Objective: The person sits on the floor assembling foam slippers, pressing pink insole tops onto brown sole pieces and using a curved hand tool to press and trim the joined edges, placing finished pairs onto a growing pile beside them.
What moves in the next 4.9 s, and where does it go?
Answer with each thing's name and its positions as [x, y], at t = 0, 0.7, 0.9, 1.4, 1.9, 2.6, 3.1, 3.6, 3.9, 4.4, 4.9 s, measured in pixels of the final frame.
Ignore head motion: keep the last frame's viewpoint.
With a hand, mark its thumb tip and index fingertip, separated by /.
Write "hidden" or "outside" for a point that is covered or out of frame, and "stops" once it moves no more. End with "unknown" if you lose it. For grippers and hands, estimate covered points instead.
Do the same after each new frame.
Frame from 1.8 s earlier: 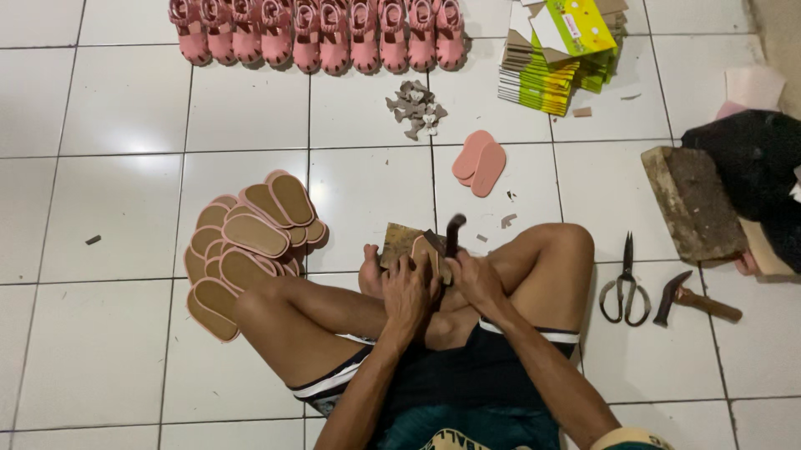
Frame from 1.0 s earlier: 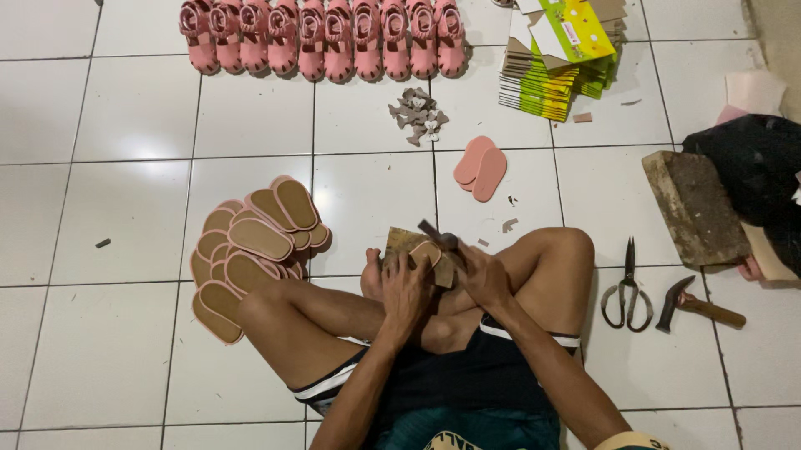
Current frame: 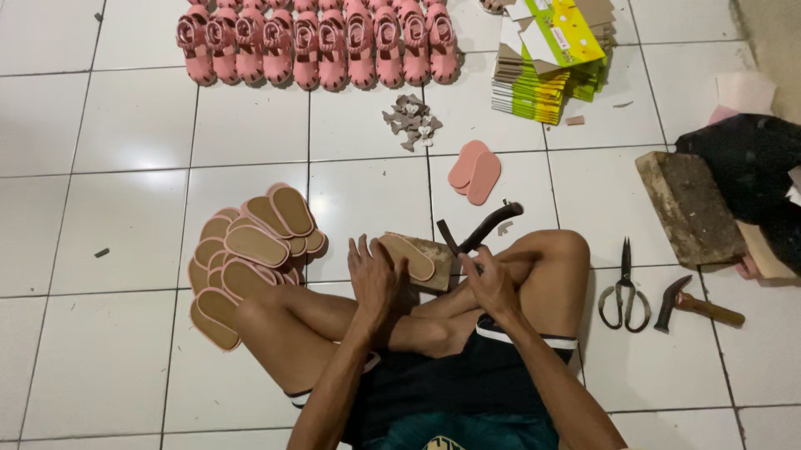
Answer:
dark curved hand tool: [478, 234] [456, 246] [448, 237] [448, 240] [450, 232] [449, 237] [445, 242] [440, 238] [440, 240] [489, 229] [508, 247]
pink and brown foam sole: [408, 256] [418, 265] [419, 267] [420, 268] [420, 264] [420, 255] [416, 255] [421, 254] [420, 254] [422, 255] [430, 273]
left hand: [403, 257]/[373, 237] [417, 268]/[407, 247] [415, 272]/[410, 253] [416, 273]/[418, 252] [431, 279]/[417, 250] [428, 278]/[419, 250] [421, 277]/[418, 250] [422, 278]/[423, 256] [423, 277]/[424, 258] [410, 256]/[408, 244] [426, 273]/[420, 250]
right hand: [461, 255]/[472, 262] [448, 258]/[452, 260] [445, 257]/[451, 260] [445, 258]/[456, 267] [448, 254]/[457, 258] [451, 256]/[454, 253] [446, 260]/[455, 267] [446, 255]/[458, 263] [442, 257]/[457, 264] [462, 243]/[453, 254] [445, 266]/[448, 268]

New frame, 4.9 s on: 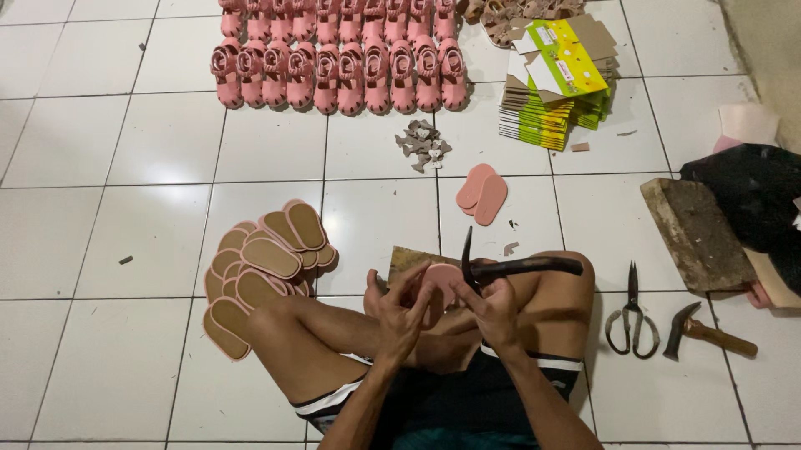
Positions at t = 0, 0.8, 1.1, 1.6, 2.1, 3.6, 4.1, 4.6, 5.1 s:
dark curved hand tool: [513, 266] [560, 288] [533, 292] [516, 290] [524, 261] [531, 260] [529, 282] [523, 247] [527, 248]
pink and brown foam sole: [437, 290] [397, 251] [412, 262] [417, 269] [437, 299] [419, 310] [418, 308] [426, 313] [438, 312]
left hand: [432, 289]/[428, 267] [400, 254]/[414, 263] [413, 265]/[431, 280] [416, 272]/[431, 284] [436, 271]/[458, 293] [421, 285]/[433, 298] [417, 282]/[425, 301] [440, 310]/[441, 280] [429, 292]/[426, 279]
right hand: [452, 283]/[455, 286] [481, 296]/[487, 284] [469, 297]/[480, 281] [469, 303]/[477, 290] [453, 291]/[462, 267] [477, 306]/[486, 288] [472, 315]/[484, 295] [451, 280]/[470, 255] [453, 279]/[470, 253]

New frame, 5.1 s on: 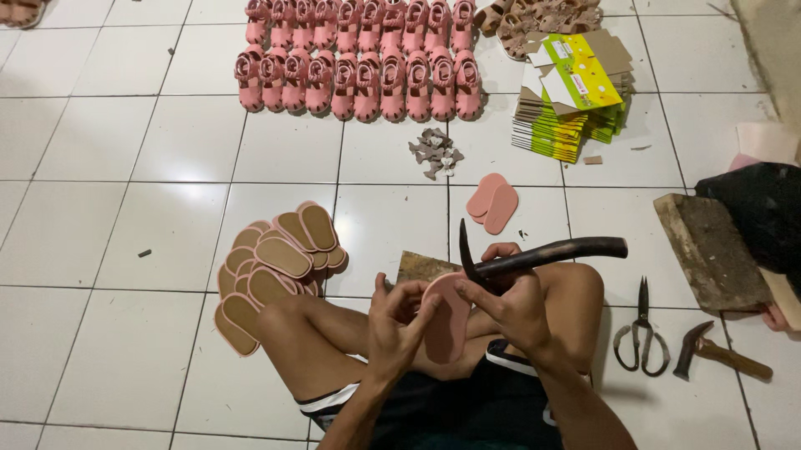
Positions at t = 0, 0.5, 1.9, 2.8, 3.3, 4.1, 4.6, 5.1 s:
dark curved hand tool: [536, 257] [497, 304] [525, 280] [550, 280] [543, 275] [514, 279] [495, 282] [500, 273]
pink and brown foam sole: [444, 318] [422, 299] [415, 304] [423, 318] [418, 319] [416, 319] [411, 279] [420, 256]
left hand: [436, 297]/[434, 284] [426, 291]/[427, 271] [412, 271]/[412, 251] [426, 278]/[432, 266] [419, 279]/[431, 264] [418, 277]/[429, 271] [400, 253]/[393, 241] [386, 261]/[410, 254]
right hand: [460, 285]/[479, 260] [458, 316]/[463, 288] [468, 298]/[482, 280] [479, 298]/[497, 280] [477, 299]/[493, 280] [468, 317]/[482, 298] [447, 301]/[444, 304] [442, 288]/[452, 287]

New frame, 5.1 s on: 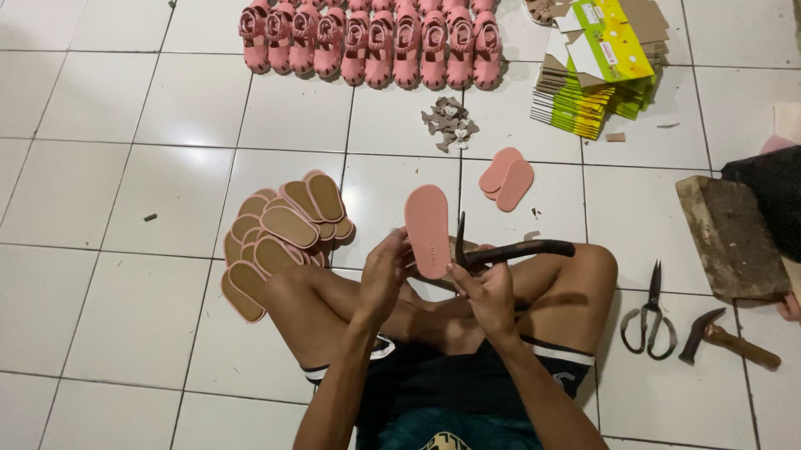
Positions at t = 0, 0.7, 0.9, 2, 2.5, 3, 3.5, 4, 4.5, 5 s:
dark curved hand tool: [511, 251] [564, 288] [577, 286] [578, 260] [539, 233] [367, 174] [341, 189] [350, 201] [400, 157] [576, 181]
pink and brown foam sole: [429, 231] [489, 171] [495, 185] [361, 149] [334, 155] stops
small stack of pink soles: [506, 179] [506, 179] [506, 179] [369, 158] [340, 154] stops
large pile of pink-edged brown soles: [285, 238] [285, 238] [285, 238] [285, 238] [285, 238] [281, 241] [284, 235] [281, 231] [327, 177] [508, 196]
left hand: [394, 235]/[419, 228] [472, 176]/[453, 154] [475, 192]/[451, 177] [379, 144]/[345, 152] [234, 259]/[206, 289] [263, 266]/[269, 289] [288, 261]/[278, 256] [288, 267]/[276, 252] [319, 193]/[307, 176] [487, 188]/[460, 186]
right hand: [450, 264]/[461, 263] [516, 286]/[515, 287] [529, 280]/[533, 281] [531, 262]/[538, 262] [491, 250]/[501, 264] [327, 207]/[347, 213] [312, 230]/[326, 226] [313, 231]/[335, 223] [365, 179]/[389, 180] [531, 186]/[549, 189]

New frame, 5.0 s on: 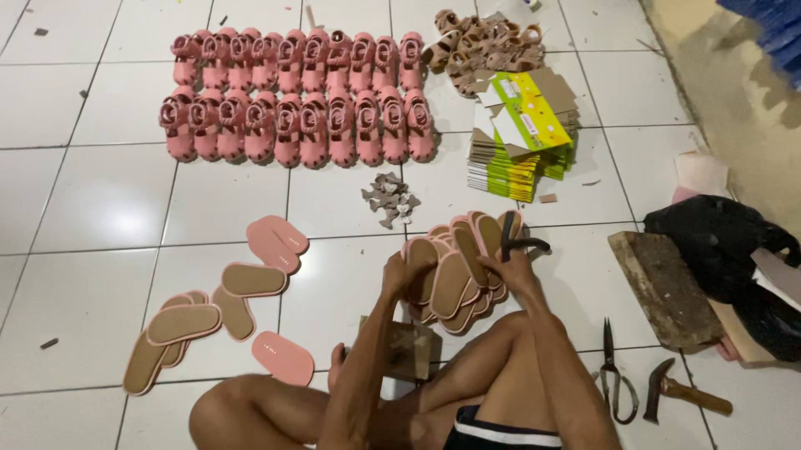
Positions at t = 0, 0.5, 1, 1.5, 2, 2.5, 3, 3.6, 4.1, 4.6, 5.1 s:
dark curved hand tool: [519, 243] [506, 245] [381, 278] [315, 312] [436, 255] [469, 249] [511, 261] [520, 267] stops
pink and brown foam sole: [254, 280] [254, 280] [254, 280] [255, 277] [272, 303] [403, 278] stops
pink and brown foam sole: [233, 312] [233, 312] [233, 312] [233, 312] [233, 312] [233, 312] [233, 312] [239, 299] [175, 319] [172, 355] [218, 356]
small bunch of pink-edged brown soles: [169, 337] [169, 337] [169, 337] [169, 337] [169, 337] [169, 337] [169, 337] [169, 337] [169, 337] [168, 331] [219, 324]
left hand: [437, 256]/[411, 253] [394, 272]/[364, 262] [238, 302]/[214, 298] [280, 274]/[217, 256] [277, 280]/[281, 280] [405, 257]/[396, 268] [403, 265]/[375, 250] [260, 301]/[226, 302] [197, 304]/[179, 314] [179, 316]/[142, 288] [244, 324]/[200, 313]
right hand: [478, 251]/[496, 252] [478, 256]/[498, 246] [342, 318]/[373, 310] [299, 362]/[307, 342] [450, 269]/[443, 247] [463, 262]/[466, 243] [495, 266]/[501, 279] [507, 270]/[508, 283] stops

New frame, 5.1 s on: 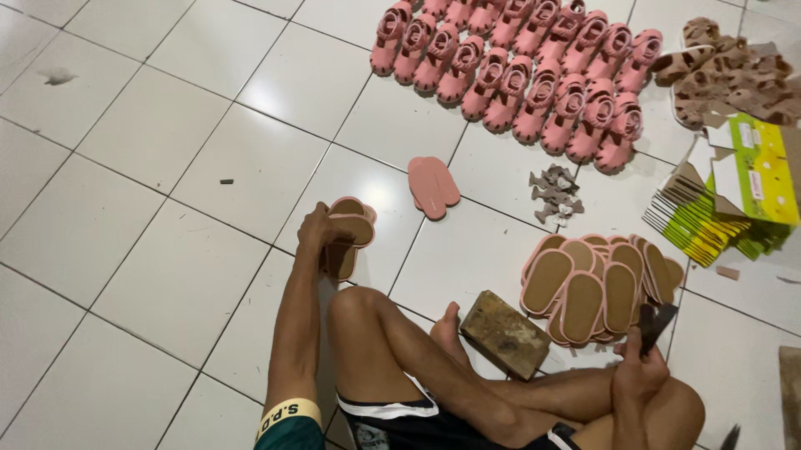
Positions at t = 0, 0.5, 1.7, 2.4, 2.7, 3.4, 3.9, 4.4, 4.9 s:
dark curved hand tool: [651, 328] [637, 334] [573, 340] [557, 346] [551, 334] [558, 337] [562, 340] [556, 330] [544, 282]
pink and brown foam sole: [340, 259] [421, 250] hidden hidden hidden hidden hidden hidden hidden
small bunch of pink-edged brown soles: [345, 231] [409, 227] [594, 289] stops
pink and brown foam sole: hidden hidden [408, 222] [490, 267] [471, 290] [484, 305] [490, 307] [489, 317] [501, 319]
left hand: [361, 241]/[328, 214] [412, 217]/[400, 202] [404, 218]/[404, 216] [487, 254]/[484, 258] [472, 287]/[460, 288] [477, 301]/[463, 288] [487, 301]/[470, 286] [489, 303]/[485, 293] [495, 310]/[494, 304]
right hand: [634, 324]/[625, 334] [656, 345]/[614, 342] [538, 329]/[544, 326] [526, 309]/[546, 305] [508, 314]/[520, 308] [519, 306]/[521, 302] [522, 310]/[526, 309] [525, 320]/[533, 315] [516, 303]/[575, 263]

